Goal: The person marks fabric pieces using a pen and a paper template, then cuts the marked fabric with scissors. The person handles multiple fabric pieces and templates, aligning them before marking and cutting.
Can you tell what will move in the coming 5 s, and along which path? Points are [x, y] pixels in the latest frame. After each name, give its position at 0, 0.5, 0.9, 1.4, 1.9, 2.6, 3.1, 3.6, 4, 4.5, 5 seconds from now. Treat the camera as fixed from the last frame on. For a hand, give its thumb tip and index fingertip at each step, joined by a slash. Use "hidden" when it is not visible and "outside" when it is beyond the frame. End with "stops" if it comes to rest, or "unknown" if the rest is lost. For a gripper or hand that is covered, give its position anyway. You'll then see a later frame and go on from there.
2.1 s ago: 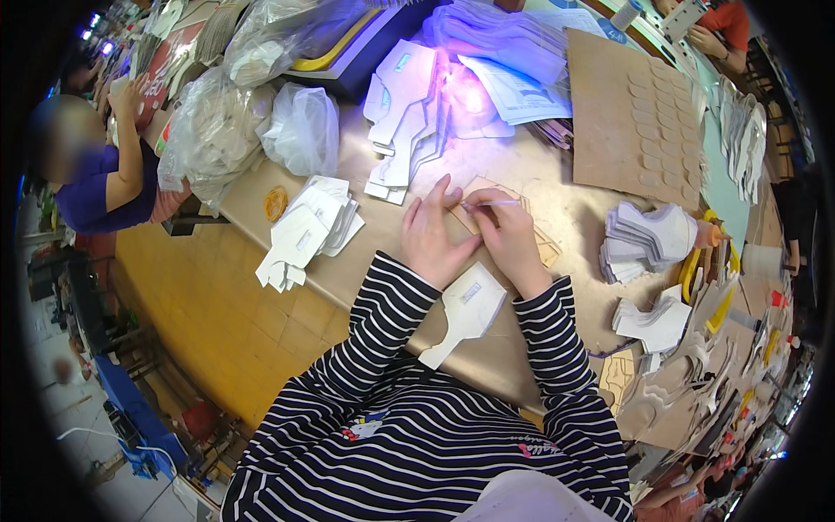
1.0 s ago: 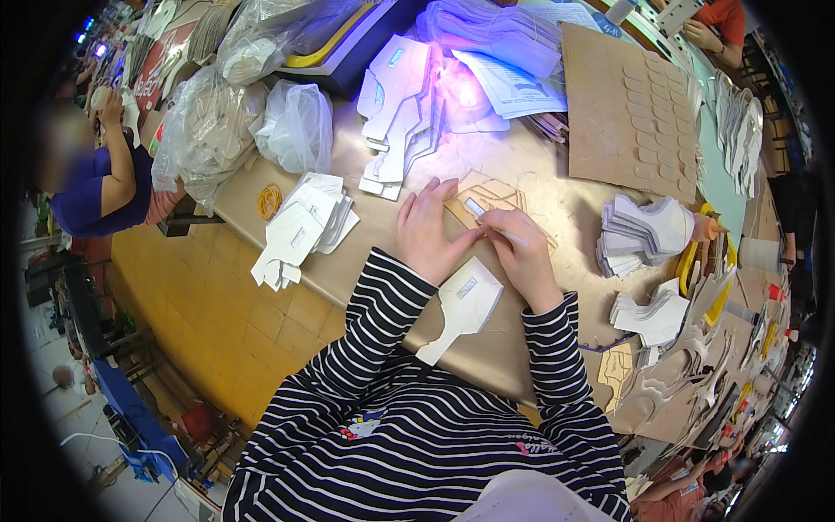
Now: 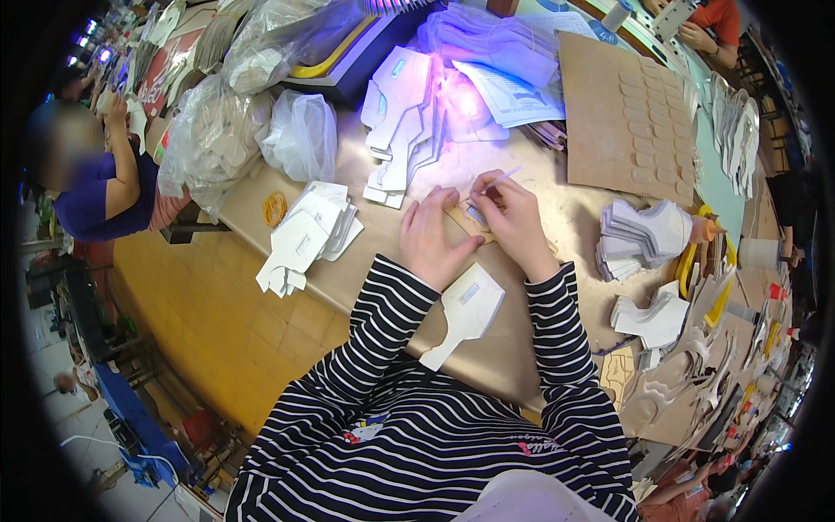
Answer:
thin marking pen: [496, 184] [523, 178] [532, 178] [528, 222] [523, 213] [546, 215] [545, 207] [538, 213] [564, 270] [550, 274] [552, 271]
tan slotted paper template: [485, 217] [487, 214] [492, 214] [493, 211] [491, 212] [494, 212] [496, 212] [495, 212] [503, 218] stops
left hand: [478, 238]/[448, 188] [477, 238]/[457, 193] [477, 240]/[471, 203] stops
right hand: [477, 197]/[477, 189] [500, 186]/[500, 180] [509, 184]/[510, 179] [508, 231]/[508, 223] [506, 225]/[505, 217] [525, 223]/[526, 219] [525, 212]/[526, 204] [523, 215]/[524, 204] [550, 264]/[558, 246] [535, 269]/[547, 250] [537, 270]/[549, 252]

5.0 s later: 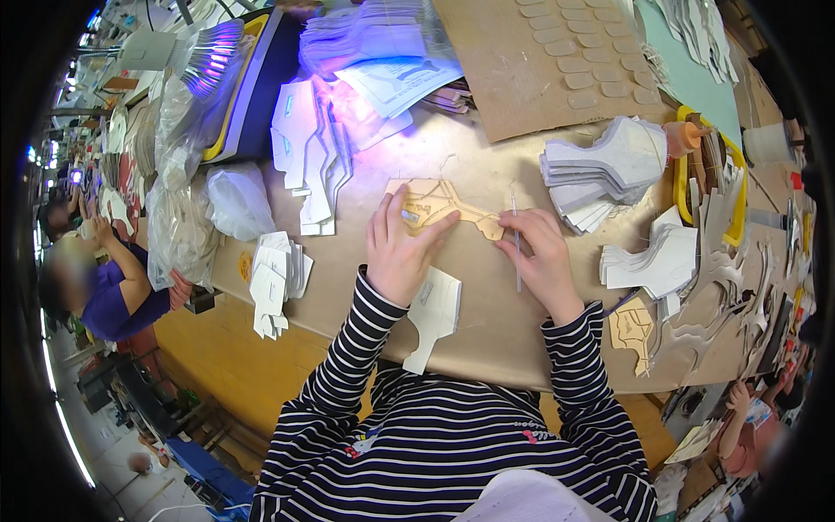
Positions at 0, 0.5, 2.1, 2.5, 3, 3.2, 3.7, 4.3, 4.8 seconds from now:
thin marking pen: [517, 241] [519, 243] [535, 210] [534, 228] [482, 184] [475, 203] [530, 227] [523, 243] [521, 243]
left hand: [431, 237]/[453, 211] [434, 238]/[451, 216] [443, 234]/[456, 215] [445, 232]/[456, 214] [449, 230]/[456, 213] [450, 229]/[457, 213] [456, 230]/[455, 216] [453, 224]/[446, 217] [451, 225]/[443, 216]
right hand: [501, 244]/[505, 222] [502, 246]/[506, 227] [516, 201]/[508, 188] [514, 218]/[508, 205] [464, 192]/[463, 180] [467, 201]/[457, 189] [509, 223]/[504, 203] [504, 245]/[504, 217] [502, 244]/[504, 218]

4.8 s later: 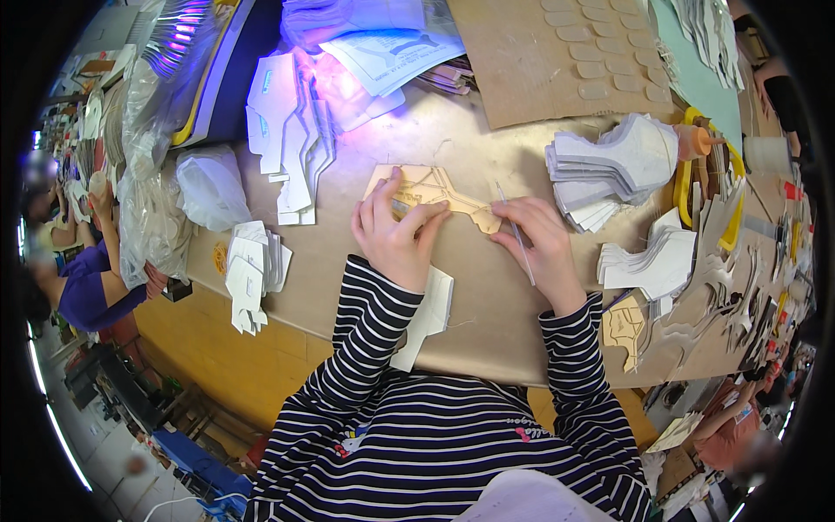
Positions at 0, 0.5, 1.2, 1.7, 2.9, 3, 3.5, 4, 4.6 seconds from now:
tan slotted paper template: [433, 191] [432, 190] [428, 195] [430, 195] [418, 183] stops
left hand: [441, 214]/[434, 204] [441, 214]/[433, 202] [454, 216]/[427, 209] [452, 213]/[417, 201] [427, 202]/[403, 182] [426, 199]/[402, 183] [430, 200]/[406, 184] [430, 199]/[406, 181] [437, 202]/[410, 186]
right hand: [496, 237]/[501, 209] [495, 237]/[500, 210] [482, 236]/[487, 210] [475, 234]/[484, 208] [456, 231]/[457, 209] [455, 230]/[457, 207] [458, 230]/[456, 207] [457, 229]/[456, 205] [457, 228]/[456, 198]

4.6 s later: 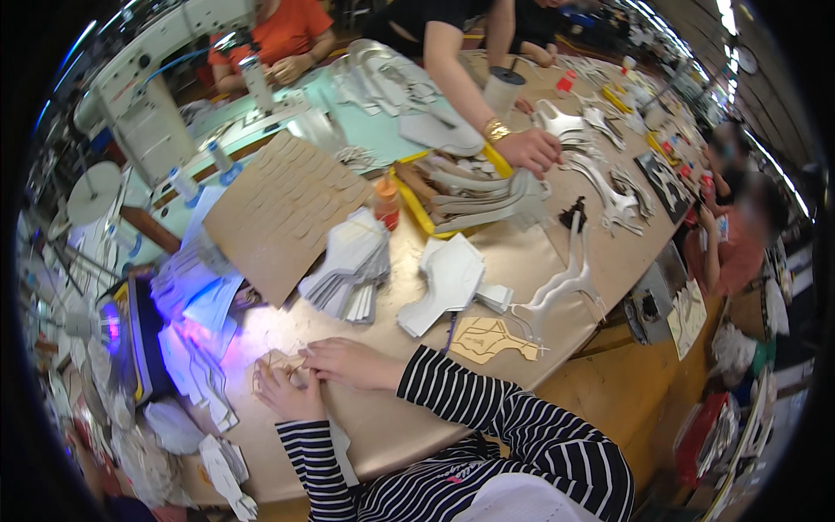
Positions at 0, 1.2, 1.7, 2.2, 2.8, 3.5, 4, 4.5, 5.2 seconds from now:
thin marking pen: hidden hidden hidden hidden [279, 268] [392, 64] hidden hidden hidden
cardboard sheet with oval patches: [283, 211] [283, 211] [283, 211] [283, 211] [284, 209] [316, 80] [411, 100] [412, 111] [382, 117]
right hand: [321, 377]/[306, 360] [325, 376]/[308, 361] [323, 377]/[308, 360] [323, 377]/[308, 360] [283, 294]/[269, 273] [386, 104]/[356, 83] [467, 147]/[445, 121] [471, 158]/[447, 132] [459, 169]/[431, 145]

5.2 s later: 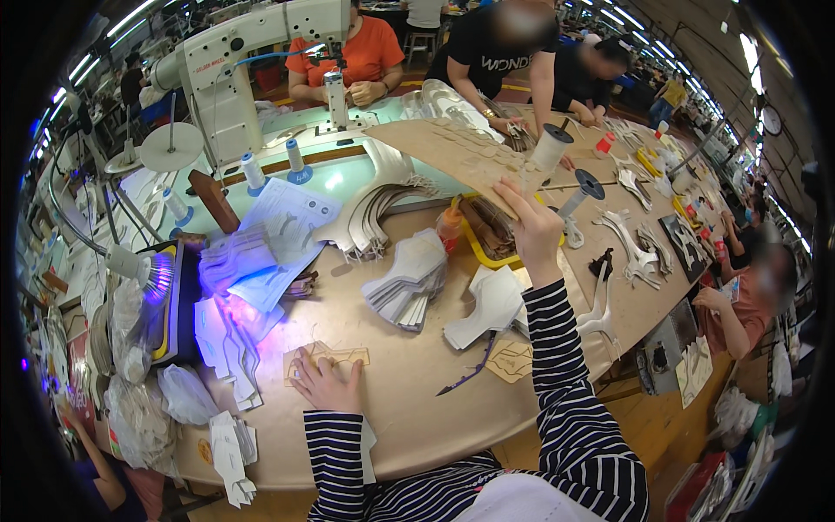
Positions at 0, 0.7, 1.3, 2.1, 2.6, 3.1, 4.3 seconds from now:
thin marking pen: hidden hidden hidden [330, 283] [481, 222] [478, 200] [420, 305]
cardboard sheet with oval patches: [457, 154] [459, 171] [337, 280] [296, 238] [310, 231] stops
right hand: [519, 208]/[501, 184] [527, 227]/[510, 206] [426, 298]/[403, 289] [328, 297]/[309, 270] [464, 203]/[466, 186] [462, 200]/[463, 186] [424, 310]/[427, 296]

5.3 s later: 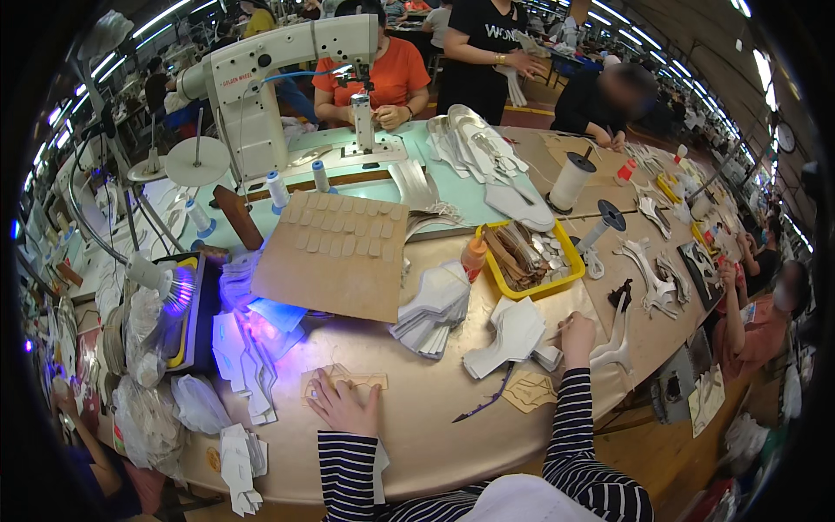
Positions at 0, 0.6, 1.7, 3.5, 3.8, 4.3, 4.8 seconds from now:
thin marking pen: hidden hidden hidden hidden [432, 230] [444, 357] [404, 358]
white branched fabric piece: [613, 347] [613, 347] [618, 349] [433, 220] hidden hidden hidden
right hand: [563, 325]/[571, 319] [516, 314]/[516, 301] [594, 378]/[587, 368] [425, 201]/[419, 194] [412, 239]/[395, 222] [413, 356]/[402, 353] [398, 362]/[394, 357]

